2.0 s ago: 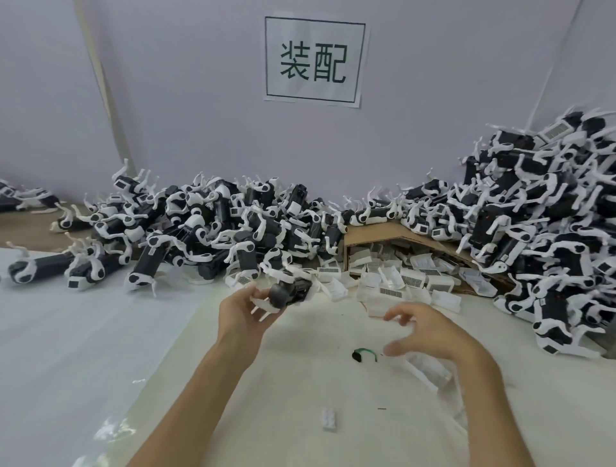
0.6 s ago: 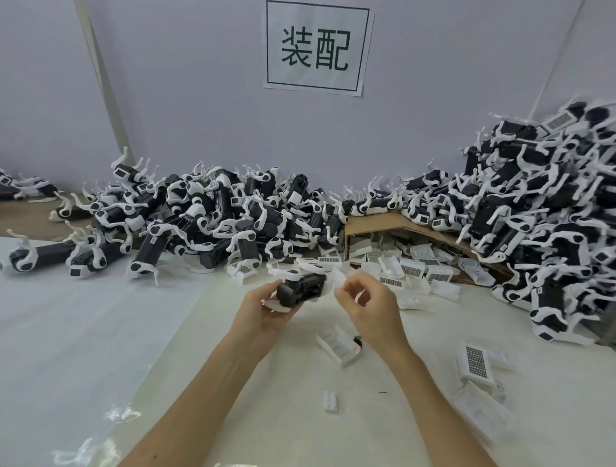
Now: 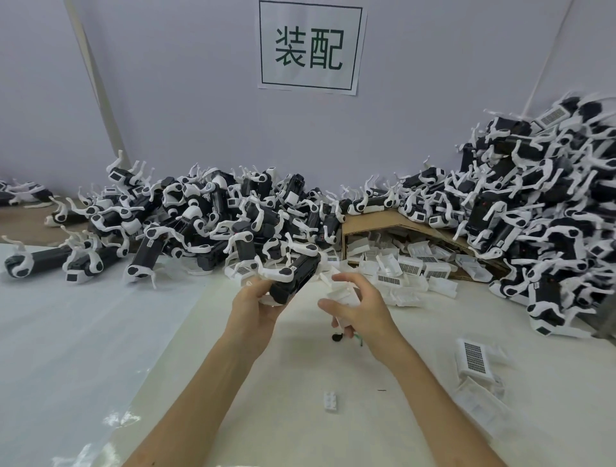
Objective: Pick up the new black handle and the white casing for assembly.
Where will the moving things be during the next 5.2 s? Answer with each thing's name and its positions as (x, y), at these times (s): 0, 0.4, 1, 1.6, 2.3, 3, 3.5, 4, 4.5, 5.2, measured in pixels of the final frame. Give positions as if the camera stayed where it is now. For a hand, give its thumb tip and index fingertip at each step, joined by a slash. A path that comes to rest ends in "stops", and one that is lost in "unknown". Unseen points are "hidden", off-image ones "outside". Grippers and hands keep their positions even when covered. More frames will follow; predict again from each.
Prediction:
black handle body with white legs: (293, 275) (321, 290) (327, 294) (324, 294) (312, 290) (312, 294) (315, 289) (316, 293) (308, 295) (312, 283)
white casing with grille: (343, 300) (333, 302) (338, 289) (334, 291) (315, 286) (313, 293) (308, 303) (310, 305) (308, 301) (312, 280)
left hand: (279, 284)/(285, 275) (304, 297)/(287, 304) (315, 291)/(317, 288) (316, 298)/(316, 300) (323, 284)/(330, 278) (322, 289)/(330, 286) (320, 302)/(315, 294) (319, 306)/(311, 296) (310, 278)/(321, 285) (315, 277)/(325, 283)
right hand: (318, 300)/(330, 279) (330, 286)/(304, 287) (318, 290)/(333, 260) (315, 302)/(328, 262) (312, 288)/(315, 270) (305, 299)/(312, 276) (332, 279)/(335, 302) (336, 280)/(339, 307) (315, 289)/(318, 298) (320, 286)/(311, 300)

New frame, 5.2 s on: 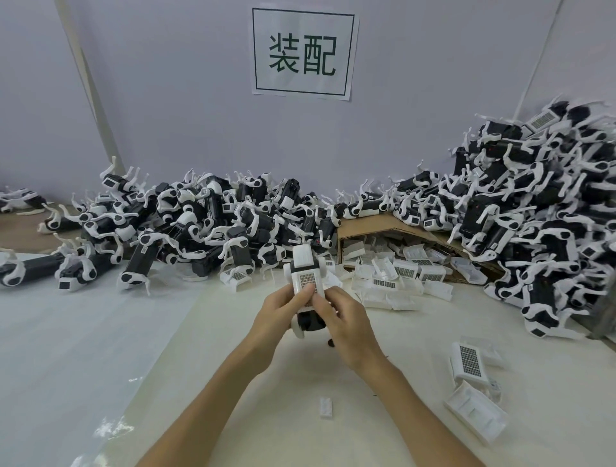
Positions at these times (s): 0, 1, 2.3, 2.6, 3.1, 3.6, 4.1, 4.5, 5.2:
black handle body with white legs: (307, 288) (316, 300) (307, 308) (304, 310) (320, 290) (311, 295) (307, 291) (314, 297) (302, 275)
white casing with grille: (307, 285) (302, 311) (307, 302) (301, 303) (334, 287) (329, 288) (325, 289) (321, 289) (310, 263)
left hand: (311, 282)/(321, 288) (314, 312)/(306, 299) (290, 287)/(299, 293) (285, 289)/(292, 295) (283, 270)/(299, 275) (303, 281)/(313, 278) (301, 278)/(321, 284) (314, 290)/(320, 286) (289, 272)/(300, 277)
right hand: (315, 291)/(307, 306) (308, 301)/(317, 287) (315, 307)/(316, 277) (300, 323)/(299, 287) (322, 292)/(317, 289) (322, 286)/(311, 304) (316, 286)/(292, 300) (309, 294)/(310, 291) (316, 291)/(315, 281)

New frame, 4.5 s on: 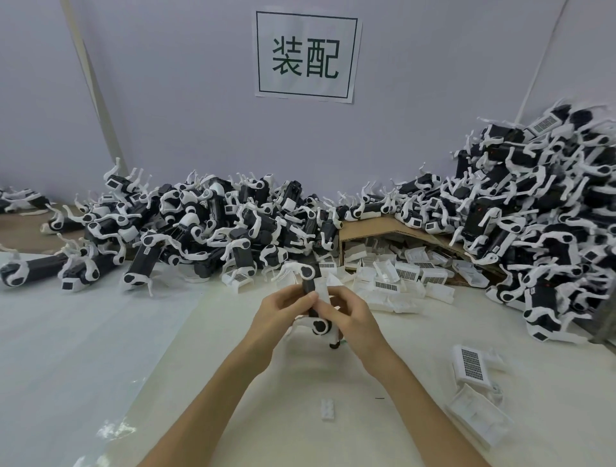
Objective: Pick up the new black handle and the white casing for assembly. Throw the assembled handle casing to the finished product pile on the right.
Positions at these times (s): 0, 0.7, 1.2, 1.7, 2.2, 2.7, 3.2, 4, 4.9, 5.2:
black handle body with white legs: (316, 299) (304, 277) (299, 278) (583, 4) hidden hidden hidden hidden hidden hidden
white casing with grille: (322, 292) (312, 265) hidden hidden hidden hidden hidden hidden hidden hidden
black handle body with white legs: hidden hidden hidden hidden hidden hidden (241, 243) (241, 243) (265, 329) (310, 317)
black handle body with open compartment: hidden hidden hidden hidden hidden hidden (204, 219) (204, 219) (165, 292) (170, 301)
left hand: (315, 292)/(321, 288) (291, 275)/(302, 279) (264, 285)/(271, 281) (236, 288)/(251, 290) (241, 292)/(255, 293) (220, 232)/(225, 231) (231, 175)/(221, 165) (229, 205)/(214, 213) (240, 266)/(248, 263) (276, 279)/(284, 273)
right hand: (311, 296)/(312, 293) (317, 293)/(317, 283) (330, 282)/(319, 282) (555, 47)/(543, 61) (329, 312)/(331, 290) (325, 306)/(322, 294) (257, 172)/(273, 162) (251, 197)/(256, 185) (305, 301)/(328, 253) (334, 306)/(343, 270)

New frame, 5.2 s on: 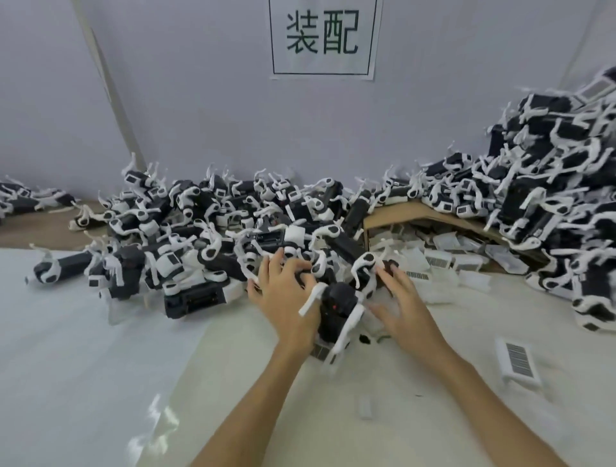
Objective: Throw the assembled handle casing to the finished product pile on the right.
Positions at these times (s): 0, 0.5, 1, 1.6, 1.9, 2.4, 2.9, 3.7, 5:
black handle body with white legs: (337, 310) (350, 299) (379, 286) (348, 277) (327, 262) (346, 262) (352, 273) (366, 283) (372, 292)
white casing with grille: hidden hidden hidden hidden hidden (410, 300) (403, 289) (400, 277) (375, 293)
left hand: (302, 272)/(310, 265) (307, 288)/(312, 269) (313, 271)/(324, 271) (336, 253)/(365, 266) (312, 248)/(341, 246) (344, 266)/(340, 261) (352, 273)/(347, 267) (372, 288)/(359, 267) (381, 306)/(378, 282)
right hand: (363, 299)/(372, 261) (339, 320)/(348, 296) (378, 289)/(386, 288) (372, 309)/(352, 270) (401, 283)/(397, 274) (420, 292)/(416, 283) (403, 288)/(403, 278) (397, 273)/(379, 269) (380, 291)/(365, 286)

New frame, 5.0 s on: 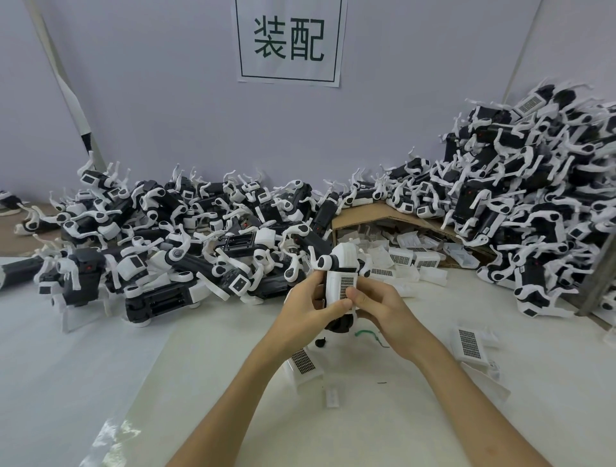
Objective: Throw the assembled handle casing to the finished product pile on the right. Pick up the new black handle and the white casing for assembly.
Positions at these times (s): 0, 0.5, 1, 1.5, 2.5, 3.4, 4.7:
black handle body with white legs: (340, 288) (341, 289) (337, 293) (340, 294) (389, 219) hidden hidden
white casing with grille: (342, 288) (342, 290) (337, 293) (340, 297) (396, 213) hidden hidden
black handle body with white legs: hidden hidden hidden hidden (321, 300) (311, 302) (334, 294)
left hand: (346, 300)/(344, 278) (347, 293)/(353, 277) (357, 303)/(350, 282) (356, 300)/(355, 286) (286, 262)/(305, 285) (296, 285)/(289, 268) (350, 301)/(343, 275)
right hand: (346, 286)/(332, 282) (357, 271)/(339, 285) (356, 280)/(355, 282) (345, 280)/(338, 273) (419, 205)/(409, 212) (320, 307)/(320, 279) (359, 270)/(349, 282)

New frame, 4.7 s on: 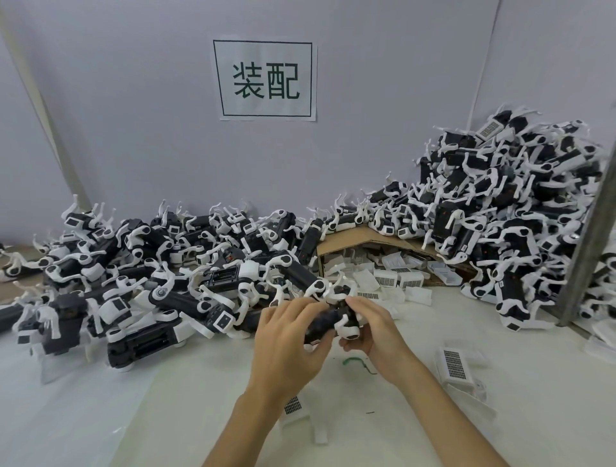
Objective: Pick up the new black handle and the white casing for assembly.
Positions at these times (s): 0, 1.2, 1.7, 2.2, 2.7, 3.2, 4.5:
black handle body with white legs: (318, 324) (259, 285) (286, 292) (322, 318) (319, 317) (321, 315) (324, 310)
white casing with grille: (294, 408) (301, 359) (326, 307) (336, 318) (329, 316) (328, 315) (324, 311)
left hand: (333, 330)/(326, 304) (268, 282)/(265, 290) (276, 288)/(288, 300) (321, 314)/(326, 312) (312, 309)/(318, 320) (310, 307)/(325, 323) (334, 316)/(335, 301)
right hand: (341, 297)/(333, 310) (295, 361)/(283, 338) (321, 311)/(325, 297) (347, 291)/(332, 330) (334, 306)/(328, 327) (334, 298)/(306, 306) (327, 307)/(318, 313)

